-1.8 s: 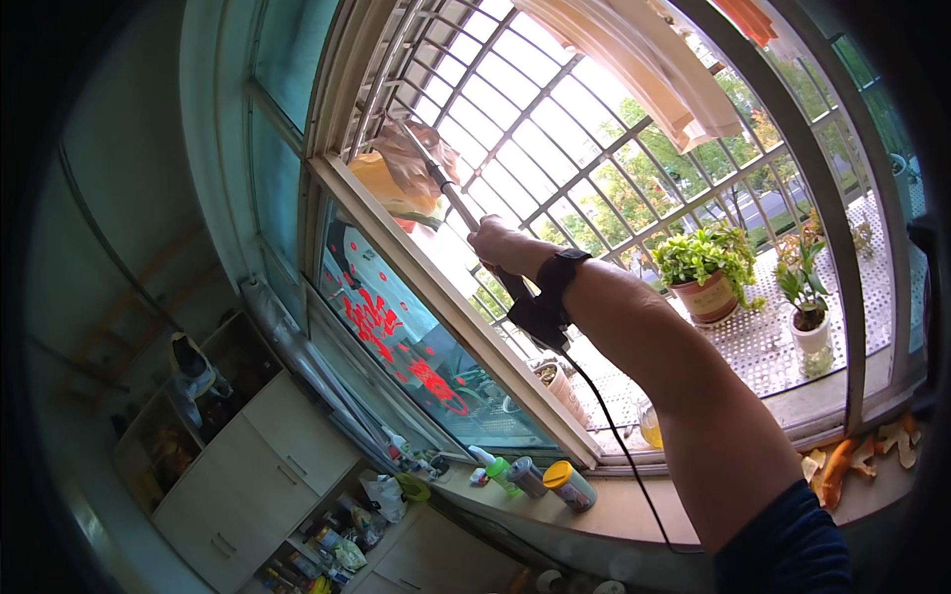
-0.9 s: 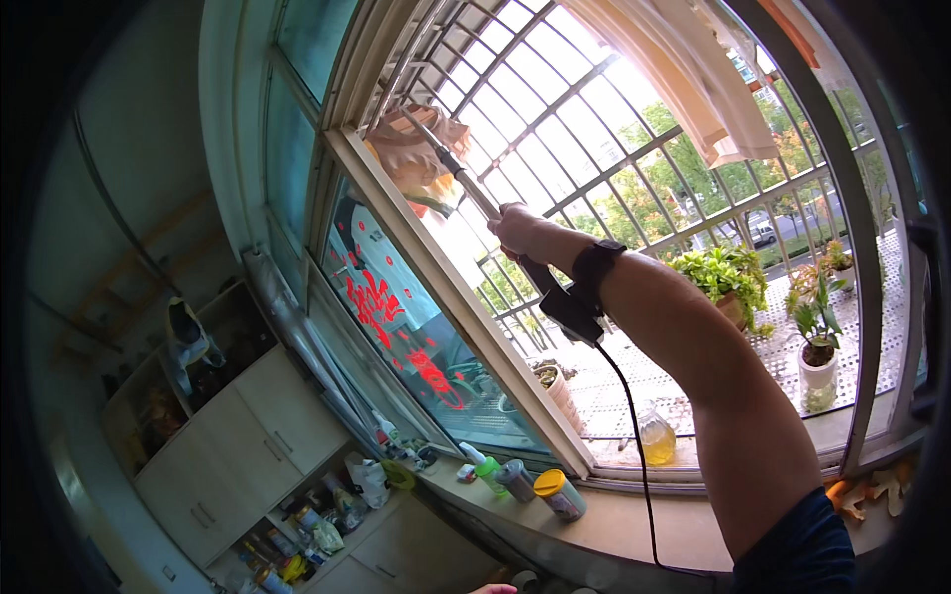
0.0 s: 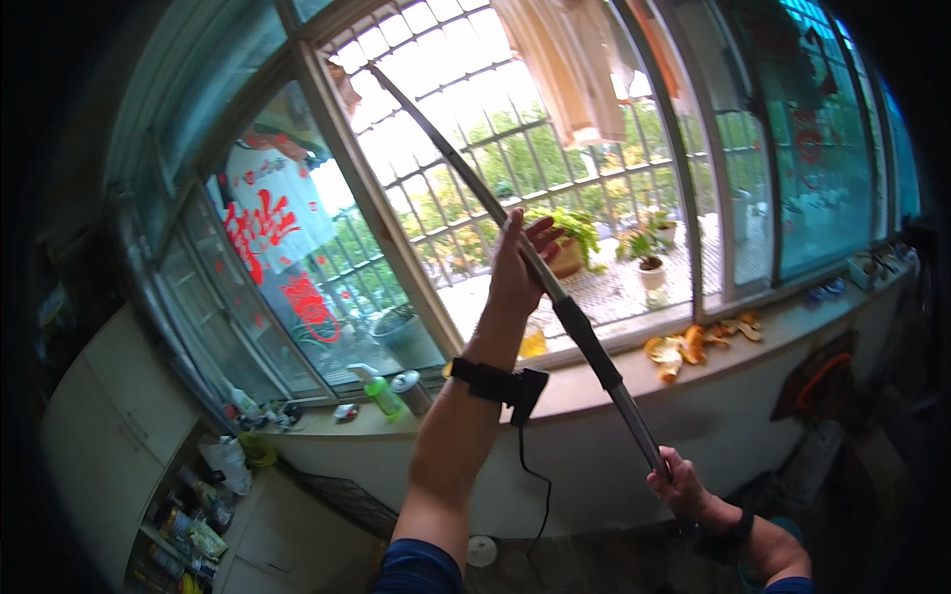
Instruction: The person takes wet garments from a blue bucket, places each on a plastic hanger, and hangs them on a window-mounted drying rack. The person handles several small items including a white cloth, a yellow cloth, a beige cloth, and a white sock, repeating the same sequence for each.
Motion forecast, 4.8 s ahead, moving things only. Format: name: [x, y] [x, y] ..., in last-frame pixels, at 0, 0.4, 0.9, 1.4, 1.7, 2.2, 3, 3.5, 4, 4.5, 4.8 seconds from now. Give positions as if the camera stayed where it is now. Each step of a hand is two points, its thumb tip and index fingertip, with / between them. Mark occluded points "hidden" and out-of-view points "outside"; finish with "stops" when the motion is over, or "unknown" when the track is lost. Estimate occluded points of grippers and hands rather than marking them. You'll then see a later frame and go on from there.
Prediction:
metal clothes pole with forked tip: [528, 255] [738, 392] [771, 449] [765, 440] [767, 429] [770, 429] [770, 413] stops
white underwear: hidden hidden hidden hidden hidden hidden [757, 570] [790, 554] [863, 458] [900, 422] [891, 438]
left hand: [527, 230]/[545, 234] [725, 489]/[718, 484] [705, 541]/[694, 528] [700, 565]/[685, 558] [712, 560]/[699, 548] [758, 421]/[748, 427] [710, 448]/[695, 442] [753, 546]/[746, 540] [844, 450]/[841, 452] [863, 450]/[849, 449] [849, 467]/[837, 464]
right hand: [642, 471]/[647, 450] [744, 376]/[750, 345] [768, 442]/[774, 442] [760, 421]/[771, 405] [789, 444]/[803, 422] [794, 445]/[799, 422] [754, 578]/[755, 574] [796, 559]/[793, 559] [889, 454]/[889, 446] unknown

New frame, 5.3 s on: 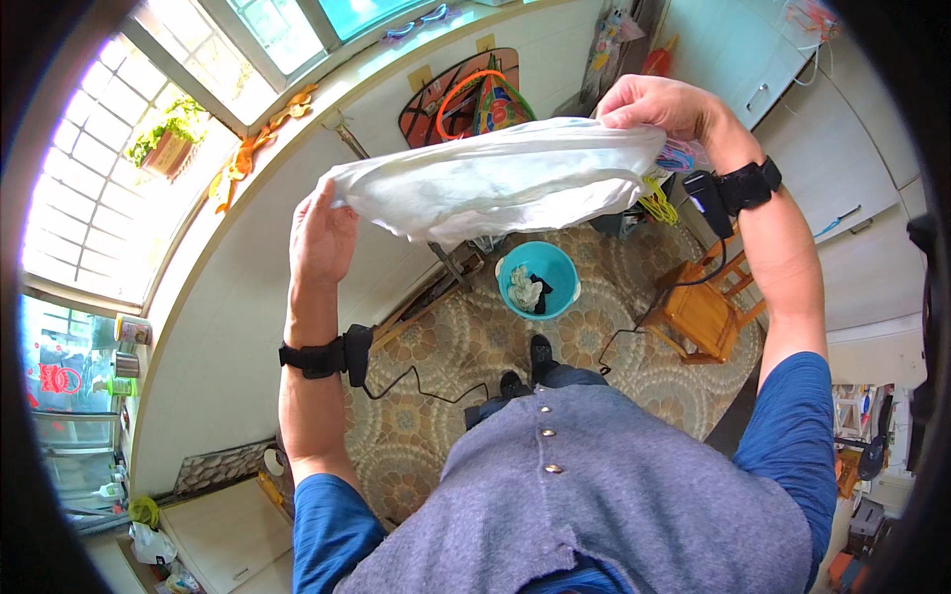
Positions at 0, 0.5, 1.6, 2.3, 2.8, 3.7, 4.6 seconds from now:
white underwear: [498, 178] [537, 189] [666, 189] [601, 199] [583, 127] [608, 197] [622, 188]
left hand: [328, 178]/[356, 170] [477, 197]/[441, 173] [666, 130]/[651, 135] [519, 196]/[514, 200] [462, 163]/[461, 171] [486, 190]/[490, 188] [526, 194]/[524, 183]
right hand: [604, 122]/[600, 136] [528, 85]/[513, 98] [658, 159]/[677, 127] [660, 167]/[652, 154] [677, 145]/[667, 142] [684, 166]/[684, 166] [697, 156]/[701, 159]

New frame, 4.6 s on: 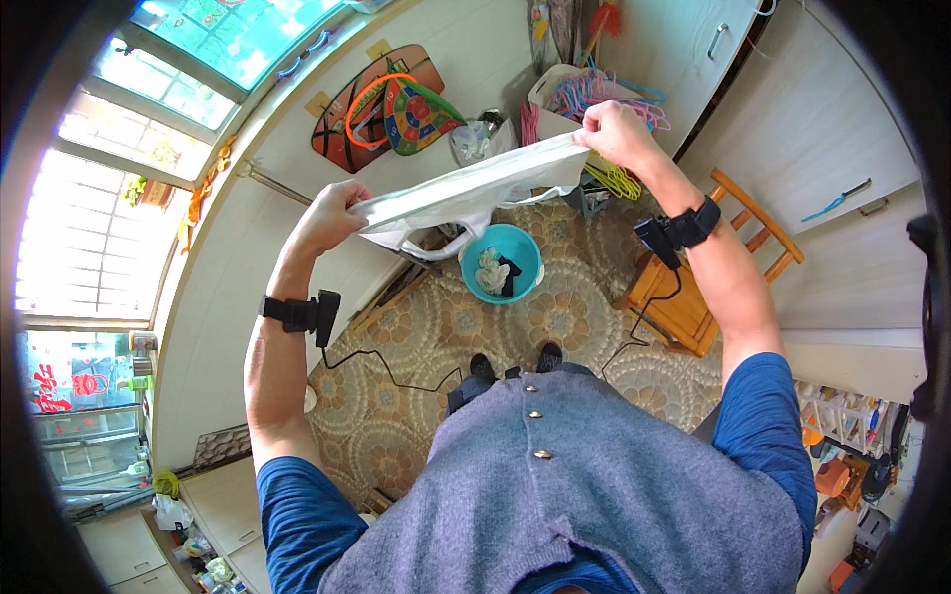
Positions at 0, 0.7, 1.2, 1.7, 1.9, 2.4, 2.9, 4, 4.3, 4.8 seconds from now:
white underwear: [468, 190] [449, 201] [449, 241] [468, 278] [476, 292] [502, 269] [481, 296] [443, 223] [430, 196] [413, 206]
yellow-green hanger: hidden hidden hidden hidden hidden hidden [591, 162] [505, 183] [456, 169] [418, 137]
left hand: [366, 218]/[368, 205] [346, 241]/[351, 237] [362, 254]/[367, 248] [461, 299]/[456, 301] [464, 310]/[461, 312] [474, 300]/[470, 303] [465, 317]/[461, 319] [419, 219]/[417, 218] [405, 182]/[402, 182] [374, 167]/[369, 169]
right hand: [581, 129]/[593, 131] [530, 130]/[532, 129] [532, 205]/[532, 204] [594, 192]/[597, 192] [605, 183]/[604, 184] [605, 178]/[605, 181] [588, 167]/[593, 173] [510, 180]/[507, 178] [447, 162]/[445, 161] [454, 152]/[464, 147]

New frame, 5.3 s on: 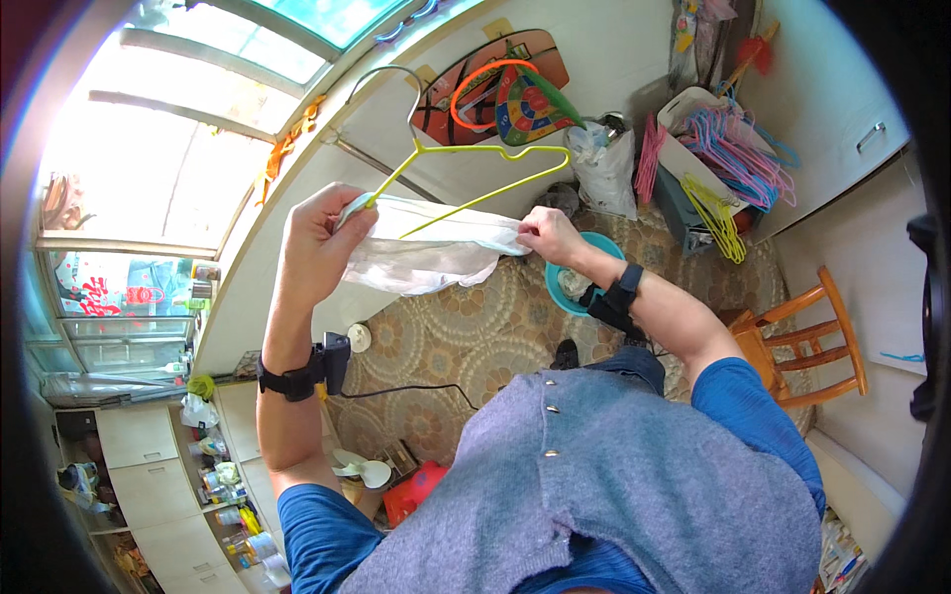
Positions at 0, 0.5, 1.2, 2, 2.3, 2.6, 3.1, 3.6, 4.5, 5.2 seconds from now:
white underwear: [431, 245] [428, 258] [375, 254] [378, 263] [381, 255] [407, 253] [378, 266] [389, 262] [390, 249] [388, 218]
yellow-green hanger: [438, 171] [407, 231] [355, 208] [355, 193] [363, 196] [380, 202] [345, 224] [349, 222] [358, 216] [363, 208]
left hand: [373, 216]/[375, 209] [356, 265]/[352, 261] [298, 271]/[291, 267] [292, 290]/[292, 284] [301, 269]/[302, 265] [352, 273]/[322, 267] [347, 201]/[355, 206] [353, 206]/[368, 176] [343, 203]/[362, 184] [357, 183]/[373, 171]
right hand: [523, 242]/[521, 232] [495, 184]/[475, 168] [410, 167]/[412, 160] [415, 147]/[416, 143] [418, 153]/[418, 147] [421, 161]/[419, 157] [400, 185]/[384, 165] [393, 177]/[395, 166] [444, 150]/[435, 133] [388, 223]/[392, 207]

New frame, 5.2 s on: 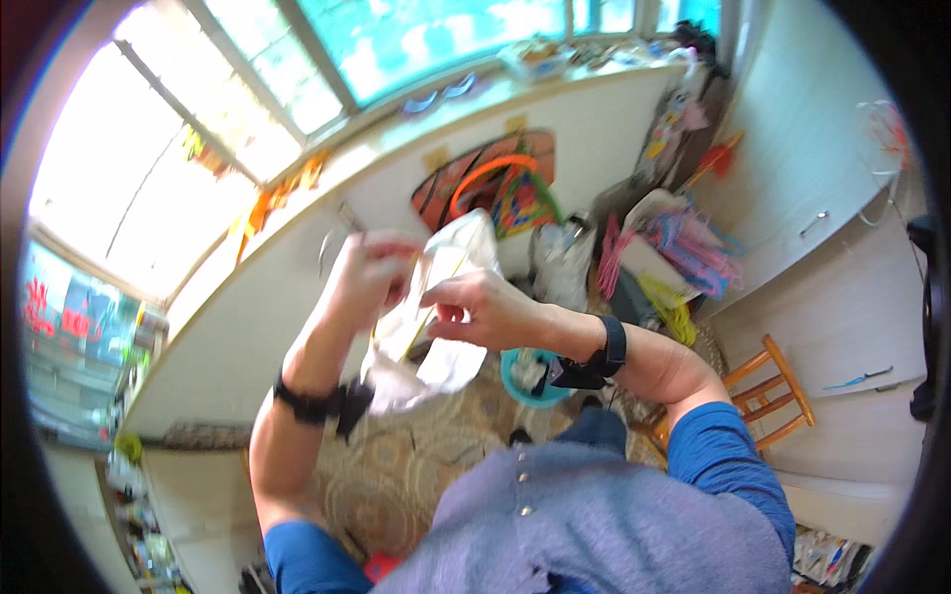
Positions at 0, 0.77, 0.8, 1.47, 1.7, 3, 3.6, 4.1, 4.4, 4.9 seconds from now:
metal clothes pole with forked tip: [354, 223] [354, 223] [354, 223] [354, 223] [354, 223] [354, 223] [354, 223] [354, 223] [332, 287] [162, 401]
white underwear: [438, 312] [528, 274] [533, 269] [588, 228] [599, 232] [526, 286] [503, 308] [367, 369] [273, 378] [189, 369]
yellow-green hanger: [409, 297] [501, 275] [504, 269] [573, 212] [578, 216] [486, 292] [468, 301] [331, 364] [252, 373] [161, 346]
wooden clothespin: hidden hidden hidden [602, 178] [597, 199] [449, 266] [411, 312] [326, 326] [262, 332] [175, 306]
wooden clothespin: hidden hidden hidden [596, 173] [594, 175] [579, 187] [513, 282] [359, 429] [248, 427] [161, 402]
left hand: [407, 267]/[424, 257] [480, 277]/[487, 264] [487, 272]/[492, 258] [571, 205]/[569, 208] [574, 206]/[572, 208] [465, 280]/[467, 275] [448, 298]/[448, 293] [325, 367]/[324, 354] [247, 372]/[251, 363] [146, 325]/[160, 322]
right hand: [439, 318]/[440, 301] [592, 54]/[601, 52] [595, 54]/[603, 49] [609, 172]/[610, 165] [607, 196]/[606, 189] [590, 175]/[587, 172] [532, 285]/[520, 282] [373, 246]/[381, 220] [346, 249]/[355, 245] [208, 353]/[201, 328]

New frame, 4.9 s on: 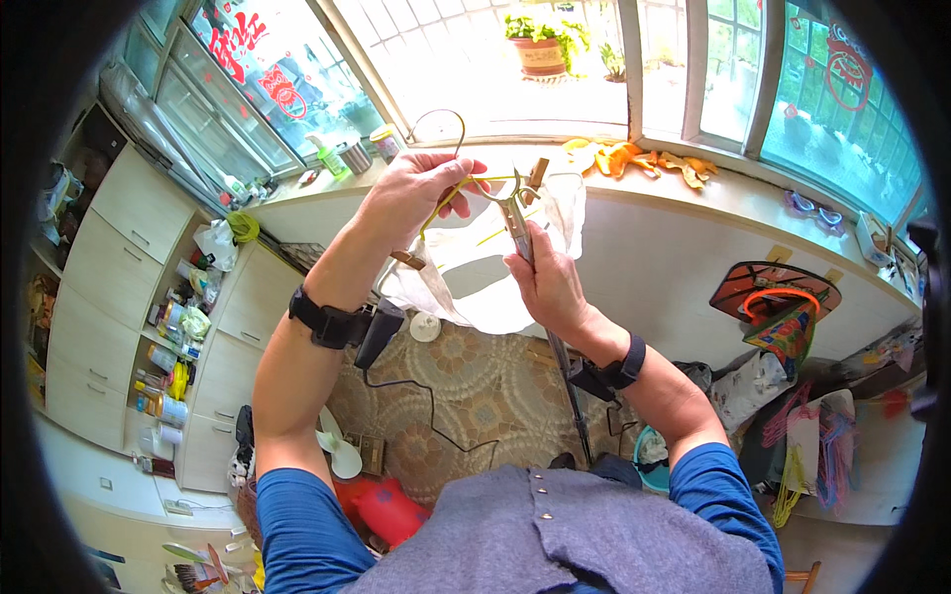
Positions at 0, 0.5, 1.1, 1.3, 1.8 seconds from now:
metal clothes pole with forked tip: [553, 330] [561, 299] [529, 211] [506, 193] [486, 77]
white underwear: [490, 260] [482, 232] [415, 145] [371, 133] outside
yellow-green hanger: [468, 200] [459, 168] [399, 36] [373, 19] outside
wooden clothespin: [535, 180] [543, 150] outside [456, 2] outside
wooden clothespin: [407, 260] [404, 227] [311, 113] [273, 84] outside
left hand: [470, 160]/[487, 174] [464, 122]/[482, 137] [568, 322]/[539, 311] [557, 294]/[544, 296] [524, 87]/[520, 100]
right hand: [511, 255]/[525, 223] [507, 228]/[517, 197] [449, 98]/[458, 81] [438, 71]/[455, 36] [593, 361]/[608, 314]

